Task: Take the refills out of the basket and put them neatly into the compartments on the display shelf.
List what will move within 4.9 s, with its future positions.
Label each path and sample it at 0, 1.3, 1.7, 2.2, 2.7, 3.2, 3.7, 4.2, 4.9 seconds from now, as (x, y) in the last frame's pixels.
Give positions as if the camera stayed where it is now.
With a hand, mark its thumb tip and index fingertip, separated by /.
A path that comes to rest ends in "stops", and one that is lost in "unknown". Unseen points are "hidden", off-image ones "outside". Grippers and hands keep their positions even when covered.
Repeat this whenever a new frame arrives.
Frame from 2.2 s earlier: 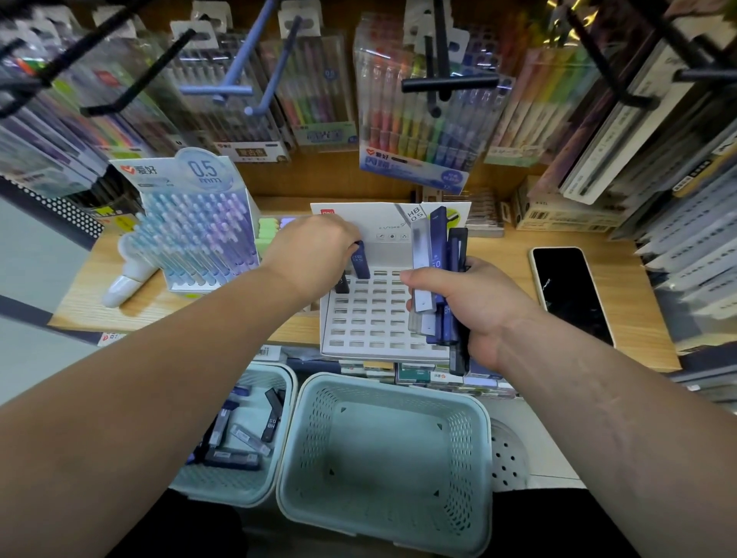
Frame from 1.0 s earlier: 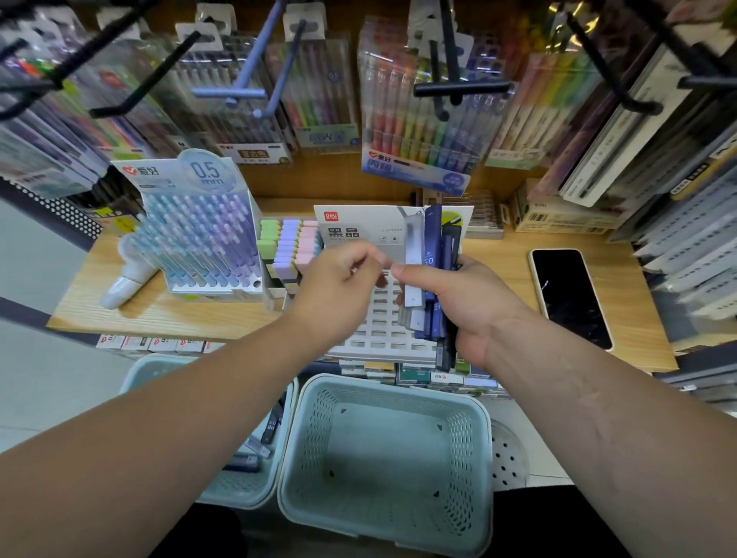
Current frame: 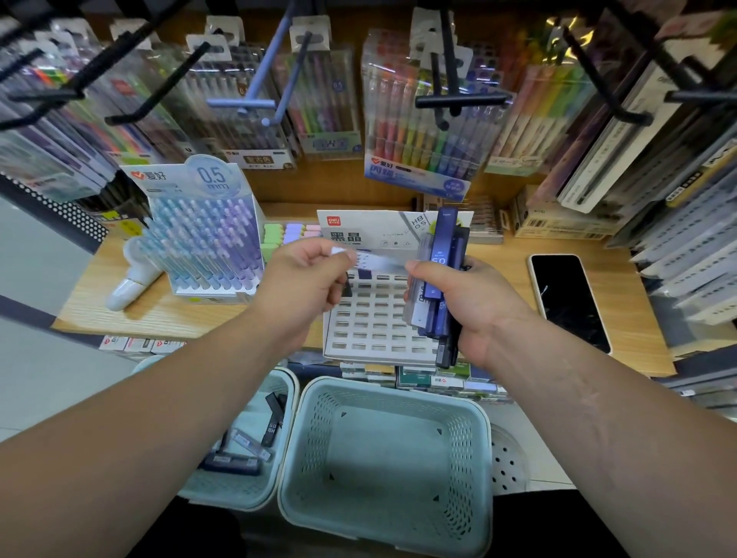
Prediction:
bunch of pencil lead refill cases: (440, 288) (454, 292) (452, 292) (447, 284) (435, 290) (430, 288) (460, 287) (455, 285) (454, 283)
pale grey refill case: hidden hidden hidden (427, 280) (405, 279) (387, 246) (359, 271) (383, 276) hidden
pale grey refill case: hidden hidden hidden hidden hidden (402, 282) (435, 273) (431, 271) (428, 265)
left hand: (352, 259)/(351, 266) (375, 247)/(373, 252) (370, 253)/(365, 259) (419, 288)/(411, 290) (394, 305)/(394, 300) (372, 282)/(379, 284) (354, 265)/(354, 269) (384, 267)/(378, 271) (413, 263)/(412, 282)
right hand: (401, 265)/(412, 259) (414, 271)/(426, 264) (413, 271)/(423, 265) (406, 256)/(418, 254) (396, 261)/(406, 263) (389, 278)/(400, 262) (423, 272)/(438, 261) (419, 271)/(435, 261) (414, 269)/(433, 257)

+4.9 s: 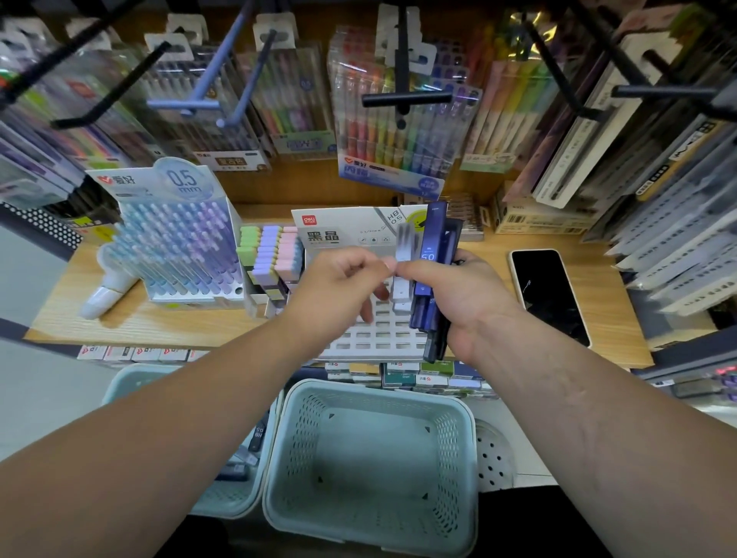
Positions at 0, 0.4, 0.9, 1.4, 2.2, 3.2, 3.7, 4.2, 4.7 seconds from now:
bunch of pencil lead refill cases: (430, 282) (428, 283) (439, 278) (439, 279) (436, 275) (443, 275) (440, 275) (433, 273) (432, 275)
pale grey refill case: (403, 265) (398, 256) (348, 274) (360, 282) hidden (360, 276) stops
pale grey refill case: hidden (401, 295) (417, 275) (416, 279) (411, 275) (357, 296) (362, 288) hidden hidden
left hand: (388, 263)/(389, 282) (386, 289)/(384, 287) (327, 268)/(334, 275) (351, 266)/(351, 273) (403, 295)/(402, 298) (338, 283)/(342, 290) (352, 272)/(351, 275) (392, 274)/(393, 296) (411, 310)/(397, 296)
right hand: (389, 269)/(409, 256) (385, 261)/(402, 252) (402, 266)/(421, 252) (403, 271)/(420, 255) (398, 266)/(412, 250) (405, 264)/(425, 251) (402, 264)/(420, 250) (394, 249)/(410, 246) (393, 256)/(401, 256)

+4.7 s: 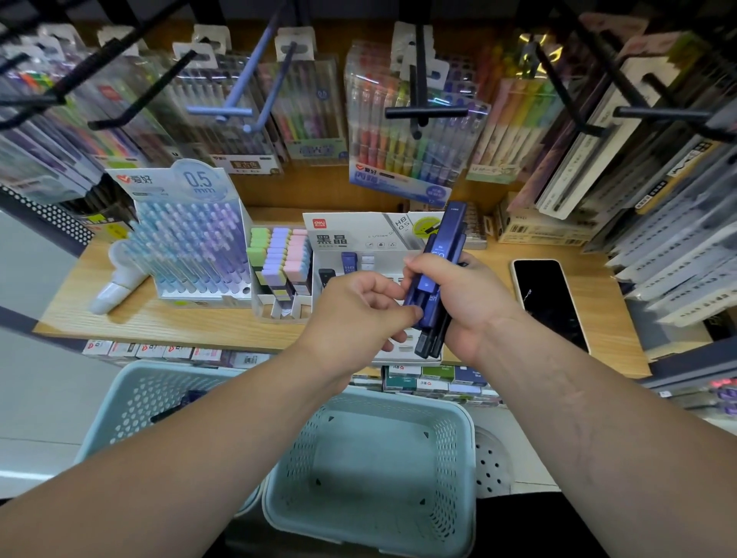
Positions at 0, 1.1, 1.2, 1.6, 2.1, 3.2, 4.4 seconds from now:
blue refill case: (418, 276) (376, 270) (371, 267) (332, 239) (338, 270) (348, 274) (346, 271)
left hand: (417, 313)/(403, 299) (369, 286)/(368, 262) (359, 274)/(361, 255) (316, 222)/(319, 221) (341, 254)/(340, 252) (348, 250)/(350, 253) (405, 326)/(397, 297)
right hand: (400, 260)/(408, 260) (401, 267)/(408, 262) (396, 269)/(400, 264) (401, 268)/(411, 262) (401, 269)/(411, 264) (401, 276)/(408, 267) (398, 253)/(406, 255)

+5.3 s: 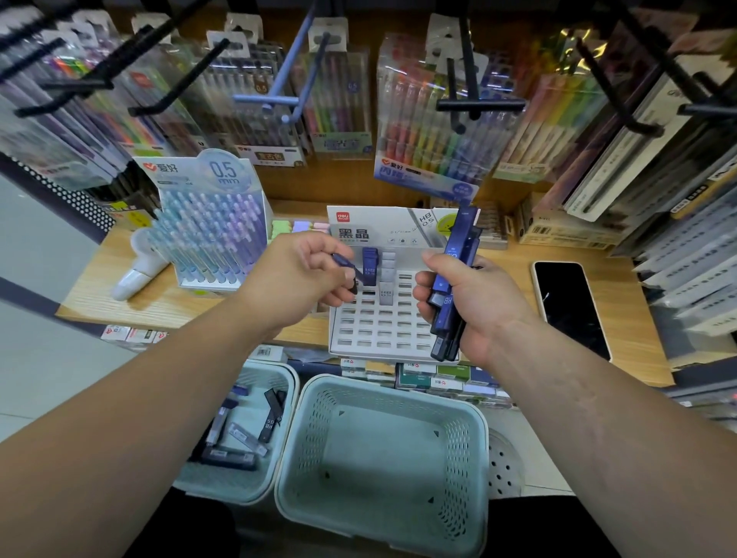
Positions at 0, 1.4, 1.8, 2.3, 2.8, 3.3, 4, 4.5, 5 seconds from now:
bunch of pencil lead refill cases: (454, 284) (454, 286) (445, 289) (435, 303) (436, 295) (446, 297) (445, 299) (448, 297) (432, 302)
blue refill case: (349, 268) (371, 277) stops
blue refill case: hidden (454, 249) (442, 253) (384, 256) (397, 254) (359, 252) (359, 289) (369, 282) (368, 285)
black refill case: hidden hidden hidden (416, 258) (426, 251) (432, 257) (433, 260) (440, 257) (414, 264)
blue refill case: hidden hidden hidden (434, 296) (439, 289) (445, 291) (446, 294) (449, 292) (434, 295)
left hand: (349, 275)/(350, 260) (370, 258)/(372, 251) (382, 243)/(375, 254) (376, 224)/(379, 236) (405, 284)/(405, 283) (343, 276)/(345, 280) (353, 274)/(355, 277) (371, 283)/(367, 269) (396, 245)/(407, 250)
right hand: (422, 254)/(425, 257) (419, 253)/(429, 260) (409, 252)/(423, 264) (388, 263)/(390, 274) (396, 267)/(403, 263) (404, 266)/(411, 264) (407, 268)/(411, 270) (412, 262)/(417, 268) (391, 259)/(391, 276)

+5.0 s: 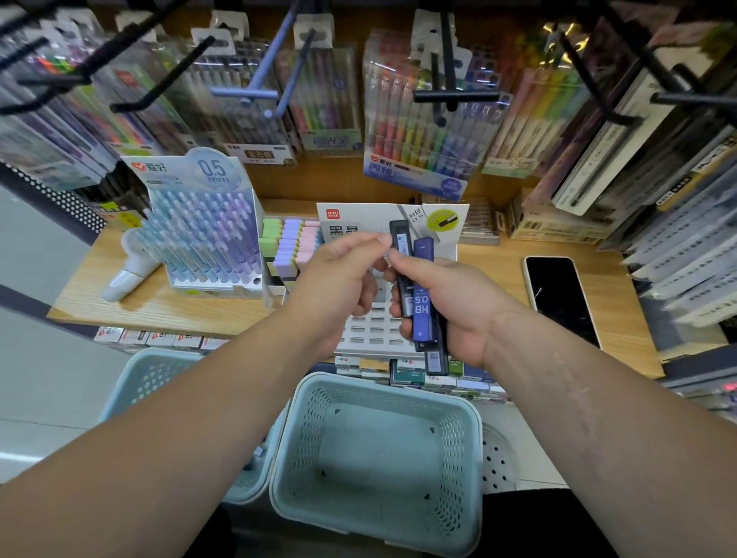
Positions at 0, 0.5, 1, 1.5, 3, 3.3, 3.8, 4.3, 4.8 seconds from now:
bunch of pencil lead refill cases: (421, 297) (424, 307) (417, 305) (427, 304) (431, 310) (428, 299) (395, 298) (400, 303) (439, 298)
black refill case: (402, 259) (360, 264) (365, 288) (330, 242) (341, 258) (343, 258) (342, 251) stops
blue refill case: (423, 290) (421, 293) (415, 290) (425, 290) (428, 295) (428, 282) (392, 276) (389, 268) (343, 292)
left hand: (385, 240)/(396, 246) (332, 234)/(335, 227) (378, 296)/(382, 286) (323, 229)/(331, 212) (337, 239)/(343, 238) (338, 236)/(343, 241) (384, 307)/(369, 303) (384, 318)/(379, 302) (330, 289)/(332, 277)
right hand: (380, 254)/(381, 272) (376, 267)/(381, 277) (372, 268)/(374, 276) (388, 262)/(393, 270) (392, 263)/(399, 275) (404, 234)/(405, 269) (367, 222)/(369, 260) (355, 228)/(361, 254) (412, 224)/(418, 248)

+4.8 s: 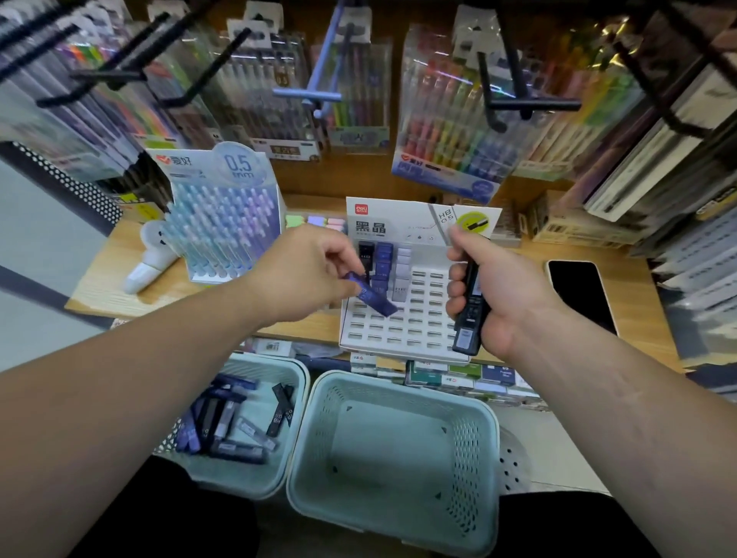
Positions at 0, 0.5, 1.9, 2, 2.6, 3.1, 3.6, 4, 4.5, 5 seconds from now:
bunch of pencil lead refill cases: (471, 304) (459, 301) (407, 269) (405, 267) (417, 275) (438, 288) (454, 287) (463, 285) (462, 285) (450, 273)
black refill case: (470, 301) (458, 299) (403, 271) (401, 271) (375, 241) (392, 233) (351, 244) (359, 260) (359, 262) (366, 263)
left hand: (357, 290)/(360, 279) (371, 285)/(378, 279) (403, 306)/(394, 316) (400, 304)/(394, 315) (356, 247)/(357, 225) (360, 223)/(370, 212) (336, 236)/(340, 225) (356, 240)/(359, 235) (355, 245)/(358, 242) (370, 231)/(382, 234)
right hand: (445, 227)/(450, 252) (434, 229)/(437, 251) (424, 198)/(413, 227) (421, 199)/(410, 228) (399, 208)/(403, 225) (415, 206)/(420, 239) (439, 196)/(445, 238) (449, 192)/(455, 232) (449, 192)/(454, 229) (459, 193)/(453, 226)

